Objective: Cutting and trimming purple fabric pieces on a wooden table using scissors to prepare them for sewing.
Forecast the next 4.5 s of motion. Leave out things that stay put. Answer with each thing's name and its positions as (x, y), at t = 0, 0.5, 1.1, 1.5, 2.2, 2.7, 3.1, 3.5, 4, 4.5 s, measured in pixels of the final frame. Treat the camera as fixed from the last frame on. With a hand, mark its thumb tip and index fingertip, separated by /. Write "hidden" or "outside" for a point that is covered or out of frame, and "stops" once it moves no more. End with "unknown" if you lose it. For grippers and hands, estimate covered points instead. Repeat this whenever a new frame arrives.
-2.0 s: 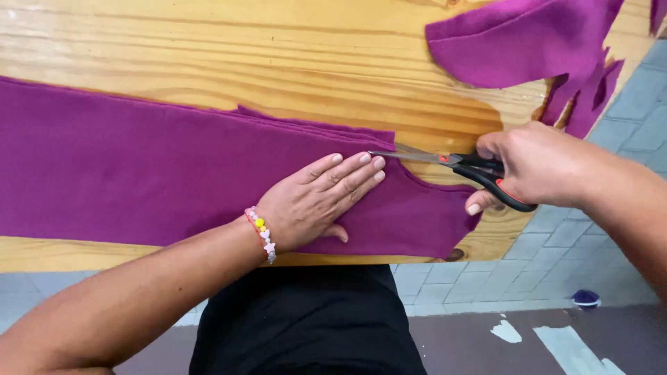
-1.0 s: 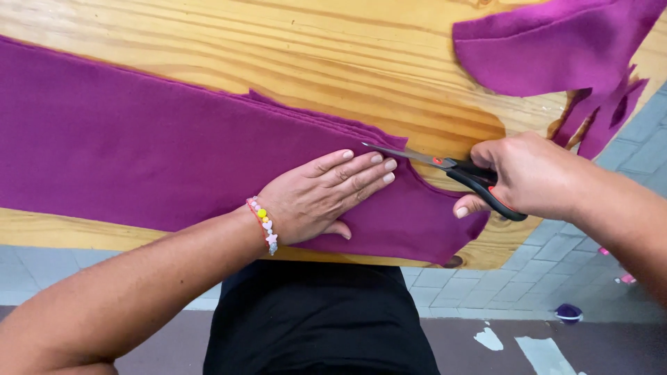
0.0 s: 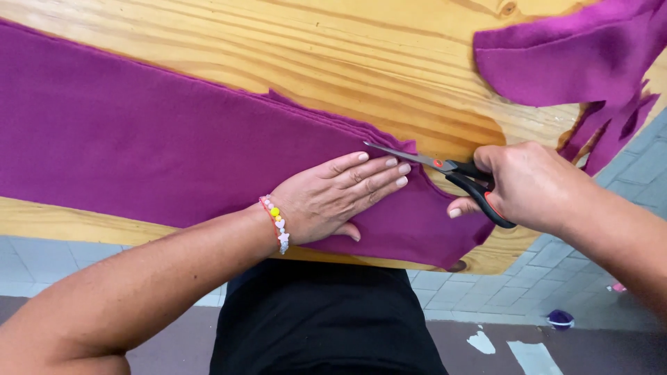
black and red scissors: (447, 167) (447, 170) (434, 165) (422, 163) (410, 159) (406, 158) (401, 155) (387, 152) (385, 151) (374, 146)
left hand: (359, 240)/(404, 181) (332, 243)/(374, 179) (326, 235)/(361, 169) (326, 236)/(361, 170) (325, 236)/(360, 170) (289, 233)/(315, 158) (286, 226)/(304, 152) stops
right hand: (445, 217)/(497, 191) (449, 226)/(496, 191) (433, 214)/(480, 189) (422, 219)/(474, 186) (406, 215)/(456, 182) (402, 218)/(455, 186) (398, 207)/(444, 184) (385, 210)/(435, 177) (384, 208)/(436, 178) (376, 197)/(427, 173)

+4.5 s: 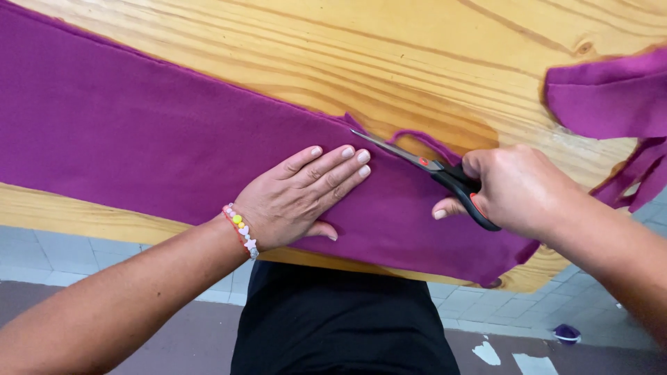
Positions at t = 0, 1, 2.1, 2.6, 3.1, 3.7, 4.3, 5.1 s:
black and red scissors: (431, 167) (445, 175) (494, 202) (471, 173) (448, 171) (457, 176) (452, 174) (485, 186)
left hand: (342, 236)/(368, 170) (348, 231)/(380, 174) (375, 238)/(414, 165) (351, 230)/(370, 165) (350, 227)/(370, 166) (350, 226)/(370, 166) (349, 225)/(369, 166) (378, 240)/(382, 183)
right hand: (432, 216)/(482, 195) (446, 228)/(486, 209) (483, 248)/(523, 235) (476, 225)/(530, 201) (451, 222)/(499, 204) (462, 224)/(511, 207) (458, 225)/(509, 202) (483, 248)/(520, 219)

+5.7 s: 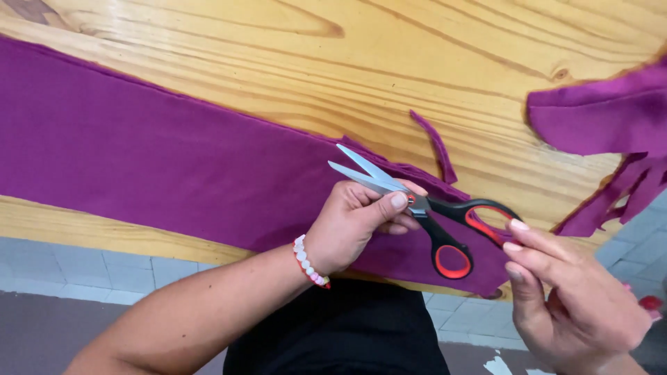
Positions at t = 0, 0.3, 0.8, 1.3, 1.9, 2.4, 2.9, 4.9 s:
black and red scissors: (420, 205) (424, 259) (427, 282) (486, 207) (468, 198) (458, 196) (453, 196) (440, 268)
left hand: (406, 200)/(422, 207) (419, 252)/(435, 254) (421, 277)/(442, 278) (367, 224)/(390, 202) (360, 236)/(386, 193) (361, 236)/(385, 193) (361, 234)/(386, 193) (433, 270)/(455, 249)
right hand: (515, 268)/(511, 246) (459, 299)/(443, 299) (452, 342)/(392, 270) (523, 241)/(490, 212) (480, 243)/(484, 224) (469, 240)/(480, 225) (463, 240)/(480, 220) (463, 298)/(439, 292)

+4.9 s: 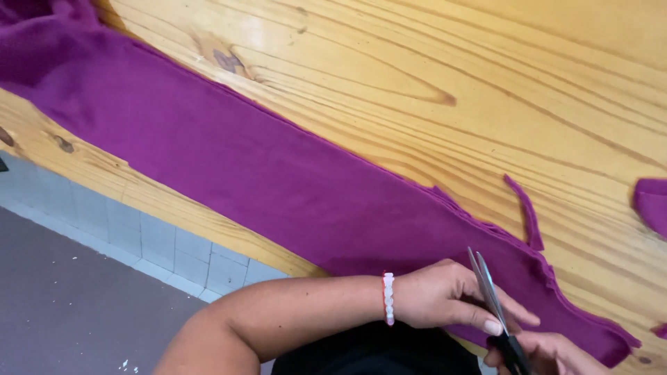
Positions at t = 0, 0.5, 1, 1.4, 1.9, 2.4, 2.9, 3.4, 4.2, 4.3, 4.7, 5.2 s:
black and red scissors: (502, 331) (552, 277) (516, 254) (508, 245) (509, 248) (512, 257) (509, 258) (499, 257) (490, 258) (489, 255) (487, 255) (480, 249)
long folded purple fabric: (318, 203) (318, 203) (318, 203) (318, 203) (318, 203) (304, 188) stops
left hand: (498, 329)/(524, 314) (413, 277)/(450, 236) (418, 275)/(452, 235) (418, 274)/(451, 234) (417, 273)/(451, 235) (413, 217)/(417, 185) (415, 227)/(407, 214) (418, 225)/(421, 220) (408, 221)/(440, 149) (405, 219)/(438, 148) (411, 223)/(440, 148) (404, 223)/(436, 143)
right hand: (522, 372)/(494, 358) (568, 332)/(611, 320) (524, 306)/(572, 299) (513, 296)/(557, 285) (509, 298)/(564, 289) (515, 301)/(564, 291) (515, 301)/(556, 277) (506, 300)/(545, 274) (496, 303)/(542, 279) (494, 300)/(543, 278) (492, 296)/(543, 281) (481, 292)/(532, 273)

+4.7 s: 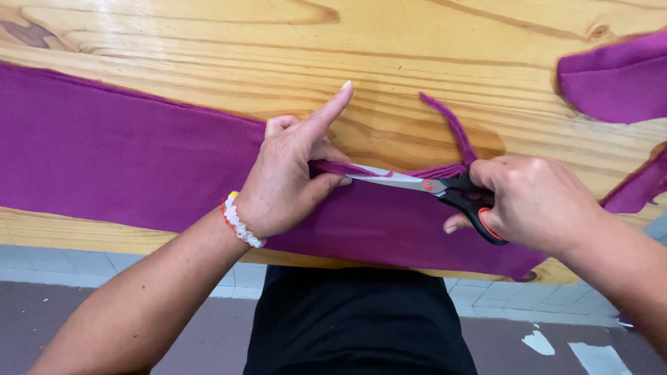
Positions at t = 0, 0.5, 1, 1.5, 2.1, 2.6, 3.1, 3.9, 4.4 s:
black and red scissors: (436, 187) (427, 184) (417, 180) (409, 178) (414, 182) (410, 183) (403, 180) (401, 179) (483, 145)
long folded purple fabric: (224, 172) (227, 173) (226, 172) (224, 173) (177, 160) (179, 168) (176, 167) (178, 166) (184, 164)
left hand: (345, 182)/(346, 89) (338, 184)/(340, 83) (347, 185)/(340, 84) (348, 184)/(344, 85) (312, 177)/(289, 163) (310, 179)/(296, 165) (309, 179)/(297, 164) (312, 177)/(299, 162) (312, 156)/(297, 124)
right hand: (448, 228)/(493, 198) (436, 228)/(481, 194) (427, 222)/(472, 190) (421, 221)/(466, 187) (425, 223)/(468, 191) (420, 226)/(466, 193) (413, 223)/(457, 197) (407, 224)/(456, 203) (437, 195)/(475, 171)

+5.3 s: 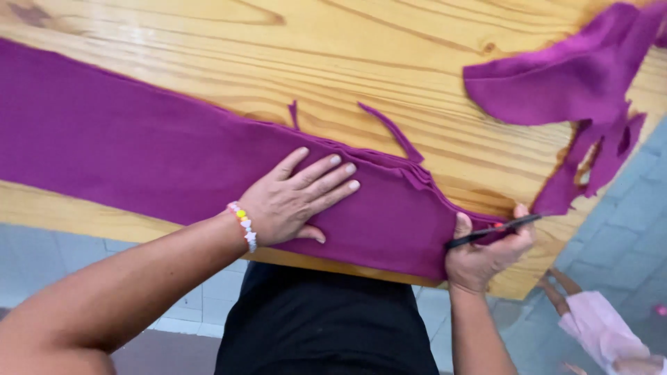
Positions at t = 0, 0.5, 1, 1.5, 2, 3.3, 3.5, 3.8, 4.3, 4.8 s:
black and red scissors: (494, 229) (535, 237) (388, 178) (380, 176) (384, 176) (288, 141) (278, 136) (263, 131) (243, 125) (254, 132)
left hand: (324, 245)/(355, 186) (327, 236)/(340, 160) (236, 206)/(217, 117) (116, 160)/(82, 69) (30, 128)/outside (167, 204)/(183, 127) (148, 199)/(164, 131) (135, 193)/(145, 125) (142, 201)/(149, 129) (108, 115)/(95, 61)
right hand: (461, 220)/(523, 212) (476, 213)/(509, 199) (345, 153)/(383, 141) (343, 148)/(379, 136) (370, 160)/(395, 152) (288, 181)/(327, 162) (279, 178)/(319, 158) (268, 174)/(308, 150) (244, 173)/(288, 147) (252, 171)/(296, 151)

